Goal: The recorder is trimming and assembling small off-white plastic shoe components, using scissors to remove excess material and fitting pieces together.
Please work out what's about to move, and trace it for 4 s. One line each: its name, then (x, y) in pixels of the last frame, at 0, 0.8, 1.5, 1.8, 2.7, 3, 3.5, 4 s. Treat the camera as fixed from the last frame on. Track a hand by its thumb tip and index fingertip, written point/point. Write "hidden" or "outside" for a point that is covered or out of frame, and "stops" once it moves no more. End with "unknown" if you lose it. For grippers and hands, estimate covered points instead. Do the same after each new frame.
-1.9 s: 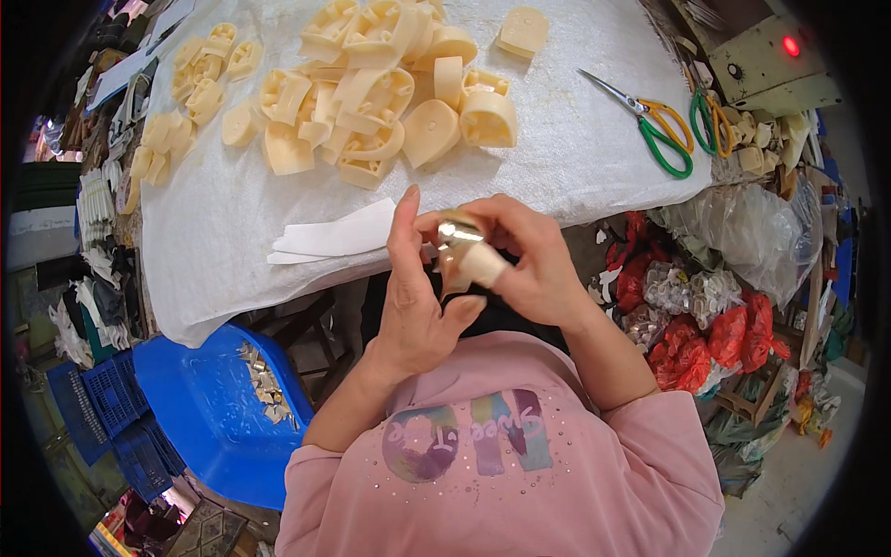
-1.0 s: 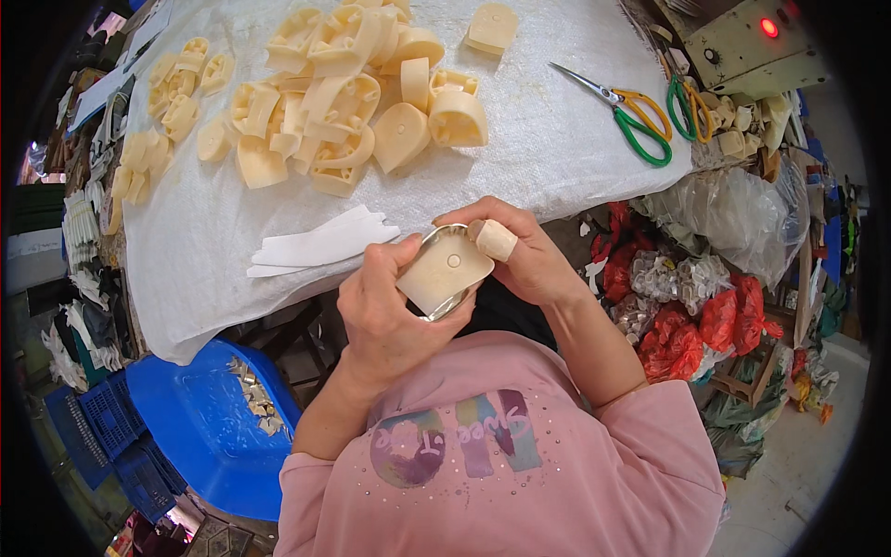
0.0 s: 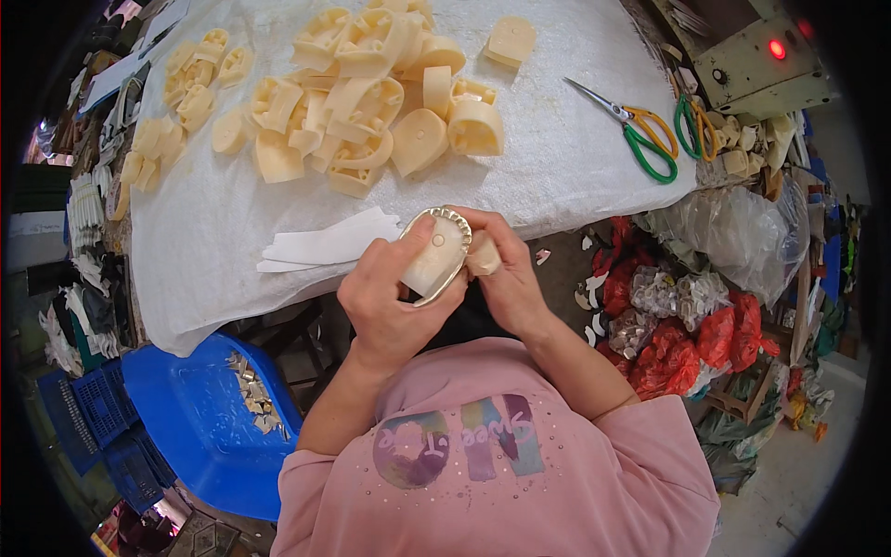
cream plastic heel with gold wrap: (436, 255) (460, 277) (479, 297) (450, 281) (416, 282) (229, 327) (239, 367) (218, 368)
left hand: (447, 264)/(427, 219) (438, 291)/(423, 279) (444, 304)/(444, 303) (415, 292)/(418, 295) (406, 291)/(400, 283) (230, 339)/(226, 329) (233, 366)/(223, 358) (321, 296)/(322, 283)
right hand: (459, 247)/(447, 205) (461, 234)/(449, 245) (454, 249)/(444, 271) (480, 301)/(449, 259) (441, 286)/(429, 262) (398, 261)/(385, 234) (375, 256)/(368, 251) (369, 257)/(368, 251)

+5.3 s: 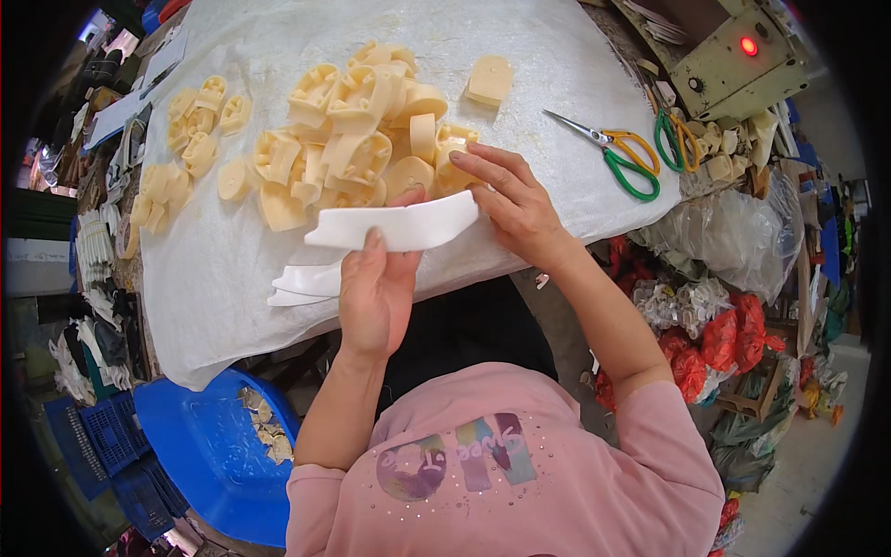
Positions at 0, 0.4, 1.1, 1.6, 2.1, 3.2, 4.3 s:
cream plastic heel block: (454, 170) (505, 171) (528, 209) (430, 311) (431, 301) (438, 287) (441, 301)
white-backed heel wrap strip: (394, 227) (396, 223) (383, 265) (374, 286) (378, 295) (420, 287) (419, 297)
left hand: (370, 229)/(402, 190) (385, 225)/(414, 193) (357, 271)/(383, 233) (368, 294)/(407, 242) (379, 302)/(407, 250) (405, 301)/(414, 281) (434, 308)/(454, 291)
right hand: (483, 206)/(466, 193) (526, 195)/(517, 168) (538, 230)/(544, 196) (456, 293)/(452, 294) (451, 286)/(446, 280) (473, 309)/(442, 295) (464, 315)/(441, 316)

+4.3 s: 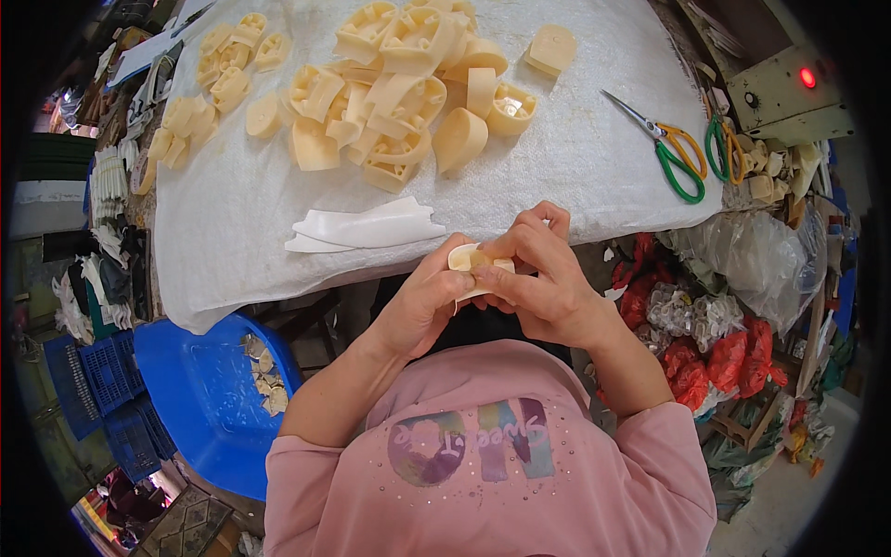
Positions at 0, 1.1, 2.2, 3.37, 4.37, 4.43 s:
cream plastic heel block: (479, 266) (473, 264) (467, 262) (492, 280) (486, 276) (486, 275)
white-backed heel wrap strip: (451, 259) (451, 259) (438, 255) (470, 265) (465, 245) (464, 243)
left hand: (470, 272)/(491, 258) (444, 263)/(444, 263) (426, 254)/(432, 263) (474, 265)/(467, 261) (473, 293)/(475, 294) (470, 295)/(472, 298)
right hand: (498, 286)/(476, 282) (511, 280)/(480, 256) (497, 285)/(469, 260) (517, 290)/(487, 262) (496, 290)/(482, 269) (494, 290)/(482, 264)

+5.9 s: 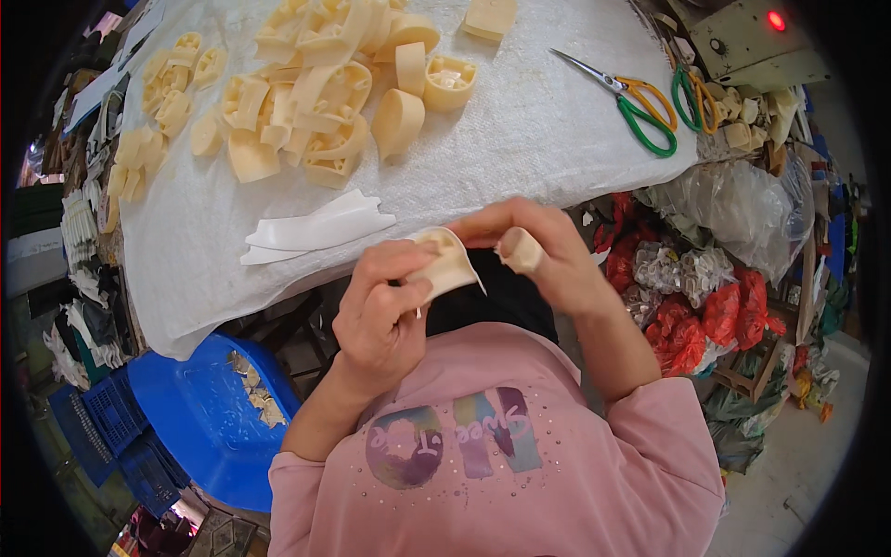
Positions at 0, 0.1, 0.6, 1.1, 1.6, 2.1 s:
cream plastic heel block: (441, 265) (466, 290) (451, 255) (454, 257) (476, 276) (467, 247)
white-backed heel wrap strip: (452, 238) (476, 254) (449, 229) (445, 243) (448, 258) (447, 248)
left hand: (422, 281)/(427, 285) (439, 301)/(442, 314) (441, 278)/(433, 281) (443, 267)/(431, 257) (460, 266)/(449, 252) (468, 289)/(468, 274)
right hand: (472, 277)/(449, 224) (481, 290)/(448, 217) (468, 245)/(453, 163) (463, 256)/(461, 233) (471, 246)/(480, 234) (479, 267)/(466, 174)

